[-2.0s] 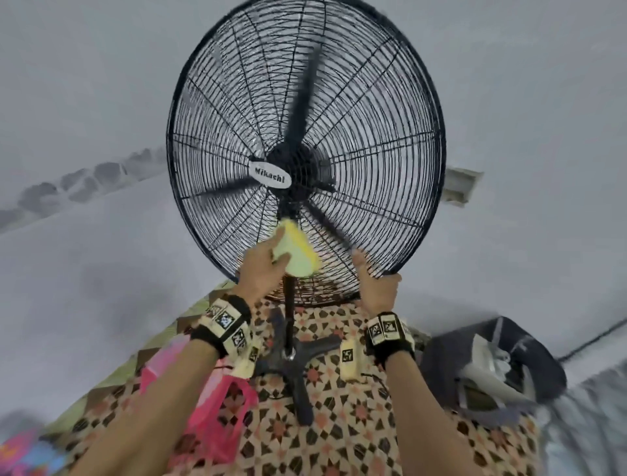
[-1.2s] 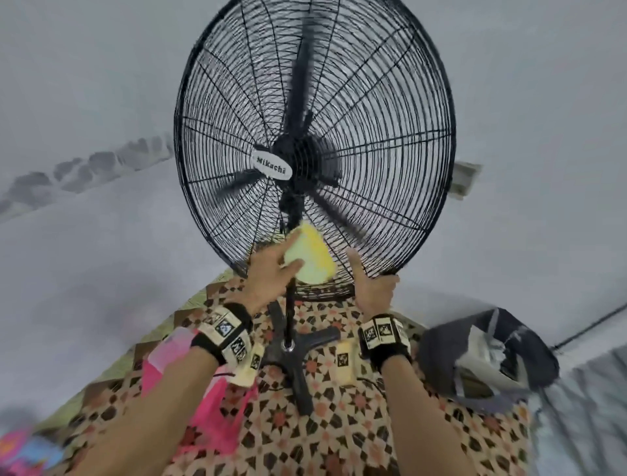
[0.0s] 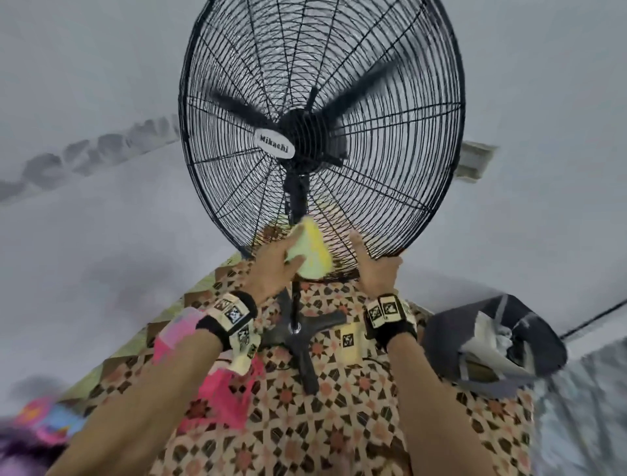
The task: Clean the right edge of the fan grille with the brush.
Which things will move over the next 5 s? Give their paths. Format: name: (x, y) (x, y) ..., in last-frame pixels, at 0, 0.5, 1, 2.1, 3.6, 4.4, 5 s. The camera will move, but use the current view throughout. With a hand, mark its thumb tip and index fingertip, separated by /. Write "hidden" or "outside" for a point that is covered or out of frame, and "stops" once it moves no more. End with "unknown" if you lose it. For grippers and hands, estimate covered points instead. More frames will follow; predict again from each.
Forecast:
pale green brush with yellow bristles: (309, 251) (327, 255) (337, 267) (294, 279) (305, 288) (347, 283) (282, 172)
left hand: (301, 255)/(296, 225) (319, 262)/(315, 230) (329, 276)/(324, 265) (285, 285)/(280, 268) (313, 296)/(307, 290) (344, 289)/(333, 276) (266, 176)/(255, 151)
right hand: (357, 231)/(402, 257) (370, 229)/(396, 256) (366, 233)/(381, 244) (367, 238)/(379, 257) (372, 229)/(404, 232) (376, 230)/(404, 230) (379, 232)/(405, 233)

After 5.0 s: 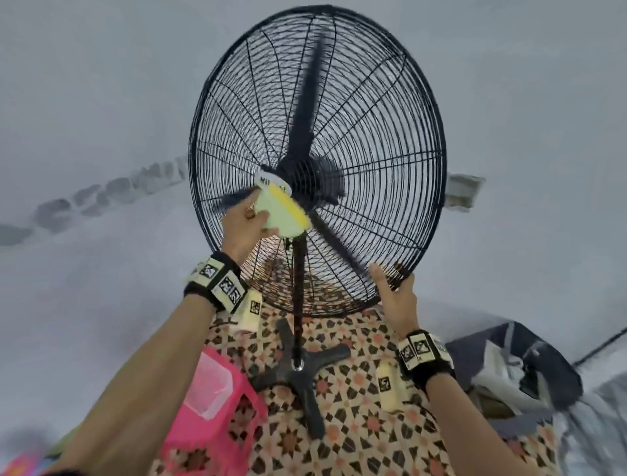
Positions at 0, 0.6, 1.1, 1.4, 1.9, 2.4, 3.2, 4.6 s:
pale green brush with yellow bristles: (281, 212) (273, 212) (297, 237) (300, 242) (307, 259) (301, 257) (331, 304) (343, 321)
left hand: (267, 216)/(256, 194) (260, 219)/(252, 198) (284, 239)/(277, 213) (285, 247)/(277, 223) (290, 260)/(286, 232) (287, 264)/(277, 239) (316, 305)/(311, 275) (351, 327)/(339, 311)
right hand: (376, 266)/(402, 265) (373, 265)/(404, 264) (372, 265)/(406, 265) (371, 267)/(402, 265) (376, 267)/(404, 265) (370, 266)/(406, 267) (371, 268)/(401, 267) (357, 273)/(388, 273)

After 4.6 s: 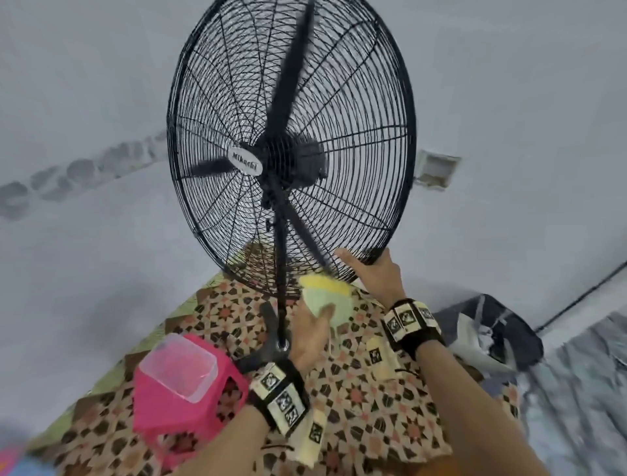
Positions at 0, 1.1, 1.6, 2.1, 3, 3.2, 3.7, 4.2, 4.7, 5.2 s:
pale green brush with yellow bristles: (326, 298) (277, 242) (277, 198) (270, 192) (273, 180) (276, 187) (271, 208) (288, 196) (282, 213) (296, 205)
left hand: (335, 303)/(322, 289) (281, 250)/(265, 228) (261, 208)/(254, 188) (255, 202)/(240, 178) (261, 164)/(265, 172) (264, 187)/(267, 190) (258, 190)/(261, 195) (277, 193)/(279, 195) (271, 200)/(273, 205) (294, 206)/(294, 210)
right hand: (339, 249)/(369, 249) (342, 250)/(372, 250) (366, 189)/(410, 194) (371, 197)/(406, 199) (372, 198)/(409, 198) (371, 200)/(406, 199) (373, 199)/(407, 198) (371, 199)/(404, 201) (372, 200)/(405, 199) (371, 201)/(409, 198)

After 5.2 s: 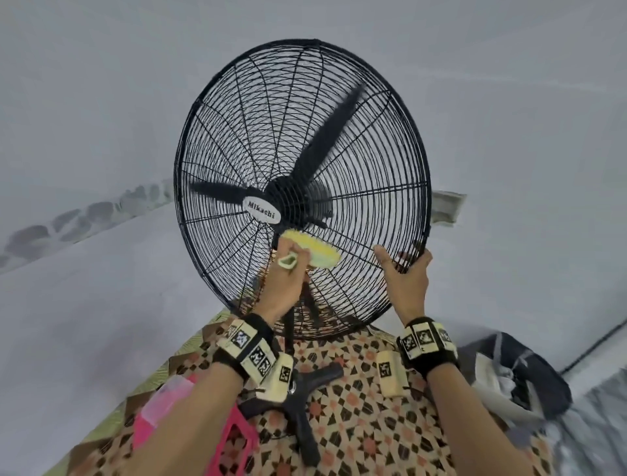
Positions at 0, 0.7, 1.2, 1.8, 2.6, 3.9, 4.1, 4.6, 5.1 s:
pale green brush with yellow bristles: (306, 251) (316, 253) (321, 263) (303, 288) (312, 305) (322, 336) (342, 311) (359, 299) (359, 298)
left hand: (304, 252)/(304, 256) (314, 257)/(310, 262) (318, 270)/(316, 276) (301, 296)/(298, 298) (309, 314)/(305, 316) (322, 347)/(320, 348) (337, 319)/(333, 322) (374, 321)/(368, 322) (371, 317)/(367, 320)
right hand: (380, 246)/(418, 242) (379, 249)/(416, 243) (377, 246)/(413, 244) (376, 247)/(417, 247) (371, 249)/(407, 249) (378, 259)/(398, 260) (386, 259)/(393, 259) (396, 252)/(386, 263) (396, 252)/(388, 265)

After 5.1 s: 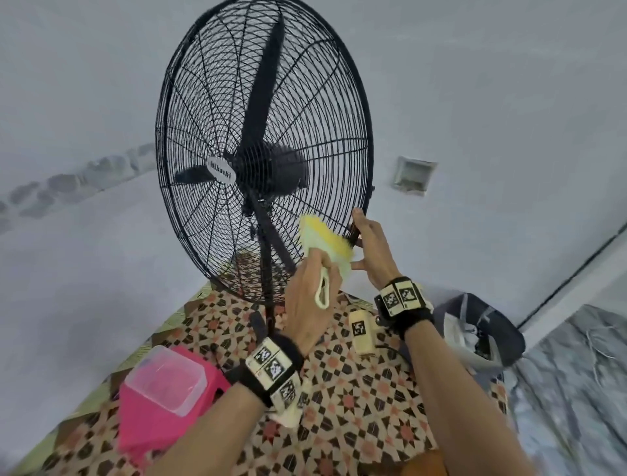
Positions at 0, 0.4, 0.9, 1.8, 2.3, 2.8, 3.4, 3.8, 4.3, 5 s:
pale green brush with yellow bristles: (324, 249) (319, 253) (331, 256) (315, 282) (289, 256) (251, 200) (240, 193) (268, 201) (262, 202) (281, 215)
left hand: (335, 267)/(332, 269) (329, 273)/(327, 276) (346, 282)/(338, 284) (328, 307)/(317, 309) (288, 267)/(286, 271) (236, 202)/(236, 201) (222, 189)/(229, 189) (252, 198)/(261, 199) (247, 199)/(255, 202) (265, 211)/(275, 211)
right hand: (358, 207)/(354, 223) (353, 211)/(350, 227) (356, 211)/(353, 227) (354, 215)/(352, 231) (359, 212)/(354, 230) (363, 212)/(356, 229) (365, 212)/(356, 228) (367, 212)/(354, 230) (368, 214)/(356, 232) (371, 215)/(359, 224)

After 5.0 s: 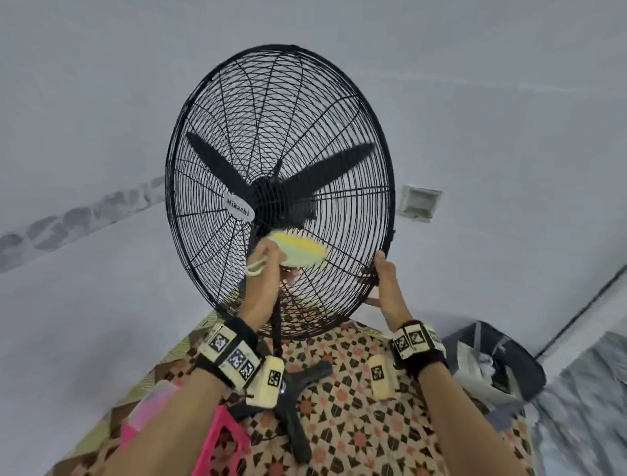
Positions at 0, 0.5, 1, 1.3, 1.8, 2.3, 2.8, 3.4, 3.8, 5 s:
pale green brush with yellow bristles: (293, 251) (306, 259) (345, 285) (283, 258) (327, 275) (308, 277) (336, 287) (319, 278) (308, 264) (259, 209)
left hand: (277, 247)/(288, 248) (295, 258)/(299, 262) (339, 288)/(336, 295) (285, 263)/(285, 259) (320, 281)/(316, 286) (336, 285)/(322, 285) (349, 296)/(336, 297) (329, 281)/(318, 285) (312, 267)/(303, 279) (248, 224)/(259, 211)
right hand: (383, 251)/(371, 258) (383, 248)/(370, 259) (380, 249)/(368, 269) (376, 252)/(365, 266) (374, 251)/(363, 268) (371, 250)/(358, 263) (370, 249)/(359, 264) (373, 248)/(362, 263) (324, 282)/(327, 261) (340, 237)/(393, 211)

